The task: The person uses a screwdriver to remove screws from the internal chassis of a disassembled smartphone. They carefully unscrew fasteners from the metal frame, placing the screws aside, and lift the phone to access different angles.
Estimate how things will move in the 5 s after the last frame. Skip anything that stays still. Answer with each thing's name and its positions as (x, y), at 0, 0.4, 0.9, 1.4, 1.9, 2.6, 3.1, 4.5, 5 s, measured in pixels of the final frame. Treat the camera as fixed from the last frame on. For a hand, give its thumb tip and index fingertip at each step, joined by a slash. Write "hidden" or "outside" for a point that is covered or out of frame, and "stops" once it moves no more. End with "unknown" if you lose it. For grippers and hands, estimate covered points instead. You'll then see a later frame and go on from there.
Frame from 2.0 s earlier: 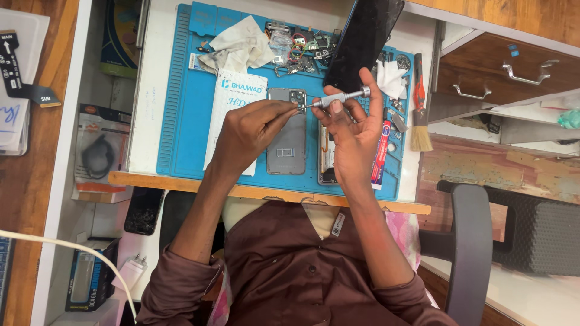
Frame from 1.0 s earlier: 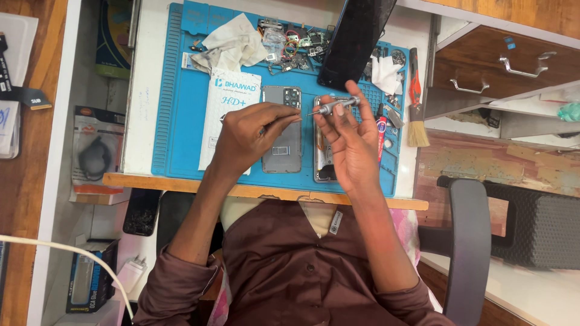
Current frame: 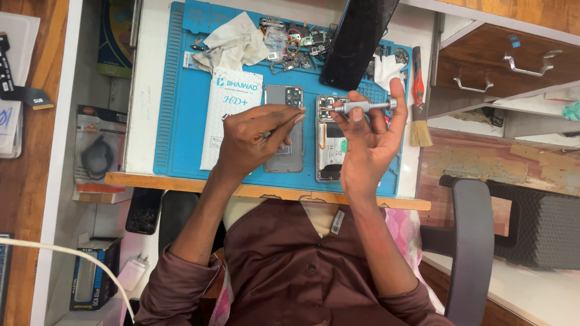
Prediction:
silver precision screwdriver: (362, 106) (349, 105) (348, 105) (377, 120) (370, 124) (386, 169) (381, 168) (366, 175) (364, 178)
opened smartphone chassis: (332, 139) (332, 139) (332, 139) (332, 135) (331, 135) (334, 133) (335, 136) (334, 151) (332, 155)
left hand: (298, 120)/(302, 112) (298, 121)/(303, 113) (294, 121)/(300, 111) (324, 150)/(325, 148) (329, 150)/(329, 148) (327, 175)/(337, 166) stops
right hand: (354, 111)/(393, 82) (344, 109)/(379, 76) (343, 109)/(378, 75) (372, 126)/(404, 97) (362, 129)/(395, 100) (378, 172)/(418, 150) (376, 172)/(410, 148) (375, 176)/(368, 158) (369, 181)/(368, 161)

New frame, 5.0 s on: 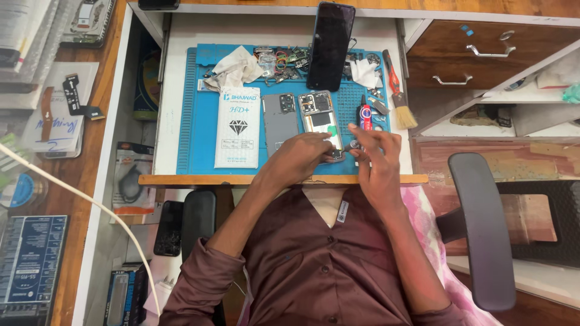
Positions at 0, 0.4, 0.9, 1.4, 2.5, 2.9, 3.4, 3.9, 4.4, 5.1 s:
silver precision screwdriver: (352, 146) (352, 145) (351, 141) (358, 141) (375, 133) (370, 134) (371, 133) (373, 133) (378, 133) (377, 140)
left hand: (323, 156)/(330, 147) (325, 156)/(329, 149) (326, 151)/(327, 148) (330, 138)/(327, 132) (335, 148)/(331, 142) (334, 148)/(330, 142) (335, 148)/(331, 142) (335, 148)/(333, 140) (336, 148)/(333, 142) (332, 151)/(328, 148)
right hand: (358, 151)/(351, 127) (358, 149)/(355, 122) (360, 144)/(350, 120) (354, 146)/(361, 118) (370, 134)/(400, 107) (366, 135)/(395, 107) (365, 135)/(395, 107) (367, 135)/(398, 107) (373, 135)/(404, 109) (367, 138)/(395, 111)

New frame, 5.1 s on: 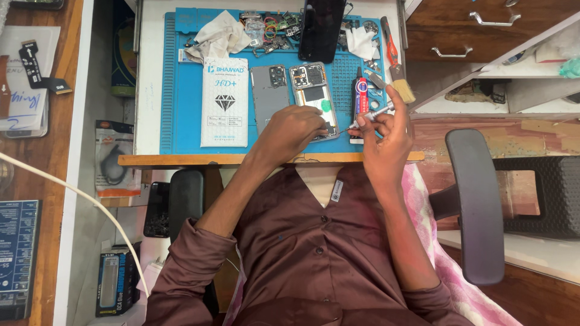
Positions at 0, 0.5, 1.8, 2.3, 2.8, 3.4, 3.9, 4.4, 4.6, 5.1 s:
silver precision screwdriver: (369, 118) (366, 117) (346, 125) (349, 123) (349, 124) (355, 122) (347, 124) (366, 118) (364, 118) (360, 118)
right hand: (359, 116)/(386, 86) (355, 119)/(378, 86) (359, 132)/(344, 102) (362, 132)/(347, 103) (358, 130)/(347, 101) (350, 128)/(356, 97) (350, 130)/(349, 101) (355, 118)/(385, 87) (354, 119)/(387, 89) (350, 121)/(380, 90)

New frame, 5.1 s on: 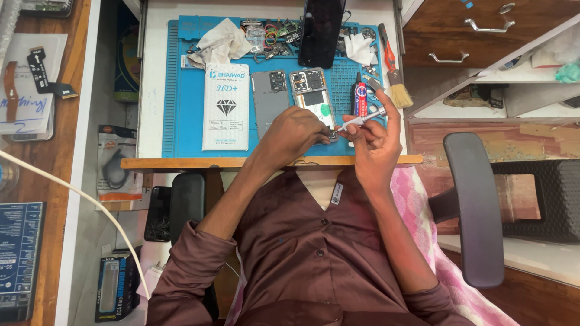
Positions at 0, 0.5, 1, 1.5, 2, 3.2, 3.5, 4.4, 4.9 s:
silver precision screwdriver: (359, 120) (360, 121) (360, 121) (353, 122) (352, 123) (340, 127) (339, 128) (333, 131) (331, 129)
left hand: (327, 141)/(325, 135) (326, 138)/(326, 135) (323, 136)/(324, 134) (313, 132)/(316, 130) (314, 133)/(315, 130) (317, 139)/(313, 134) stops
right hand: (349, 124)/(378, 93) (350, 124)/(380, 94) (351, 123)/(380, 94) (348, 126)/(369, 92) (350, 128)/(366, 93) (335, 137)/(344, 106) (336, 137)/(339, 109) (339, 138)/(332, 109) (331, 132)/(337, 109)

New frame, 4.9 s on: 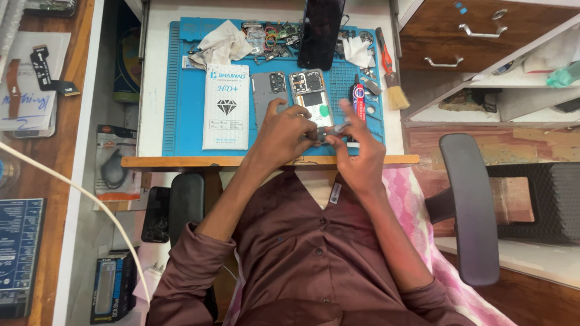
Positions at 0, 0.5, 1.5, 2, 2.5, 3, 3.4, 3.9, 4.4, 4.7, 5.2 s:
silver precision screwdriver: (333, 131) (357, 124) (358, 126) (339, 128) (337, 129) (336, 130) (333, 138) (332, 133) (325, 134) (325, 134) (336, 133)
gray phone back cover: (269, 95) (269, 95) (269, 95) (269, 95) (269, 95) (269, 95) (269, 95) (269, 95) (269, 95) (271, 110) (262, 98)
white Bhaiwad screen protector pack: (226, 107) (226, 107) (226, 107) (226, 107) (226, 107) (227, 109) (223, 107) (209, 103) (200, 107) stops
left hand: (316, 145)/(314, 139) (325, 146)/(320, 139) (318, 138)/(314, 131) (304, 128)/(302, 123) (294, 113)/(293, 109) (259, 99)/(255, 97) (253, 95)/(247, 95) (231, 87)/(230, 85) (223, 79)/(227, 79) (275, 125)/(291, 111) (268, 119)/(271, 114)
right hand: (332, 135)/(338, 111) (345, 128)/(380, 97) (346, 129)/(383, 100) (337, 135)/(356, 98) (335, 135)/(351, 100) (336, 137)/(350, 102) (330, 140)/(333, 110) (334, 138)/(332, 113) (327, 141)/(325, 115) (331, 141)/(323, 113) (326, 138)/(333, 109)

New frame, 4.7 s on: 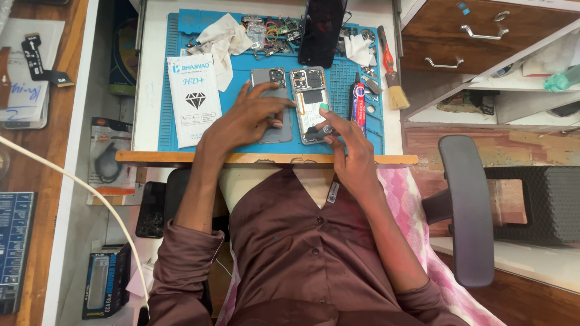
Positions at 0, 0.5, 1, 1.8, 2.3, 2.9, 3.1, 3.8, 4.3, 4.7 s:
silver precision screwdriver: (326, 130) (337, 130) (331, 129) (331, 130) (329, 128) (328, 131) (329, 129) (332, 127) (326, 129) (345, 121)
gray phone back cover: (272, 105) (262, 92) (257, 99) stops
left hand: (275, 120)/(292, 106) (268, 113)/(270, 109) (274, 121)/(271, 116) (306, 146)/(300, 136) (311, 143)/(300, 134) (307, 137)/(300, 130) (303, 131)/(298, 127) (304, 134)/(299, 128) (307, 138)/(301, 130) (313, 140)/(306, 130)
right hand: (332, 137)/(325, 108) (327, 135)/(335, 105) (335, 139)/(334, 109) (323, 138)/(333, 106) (329, 137)/(332, 104) (329, 136)/(327, 110) (338, 137)/(333, 107) (332, 135)/(335, 105) (338, 136)/(325, 106) (344, 125)/(372, 95)

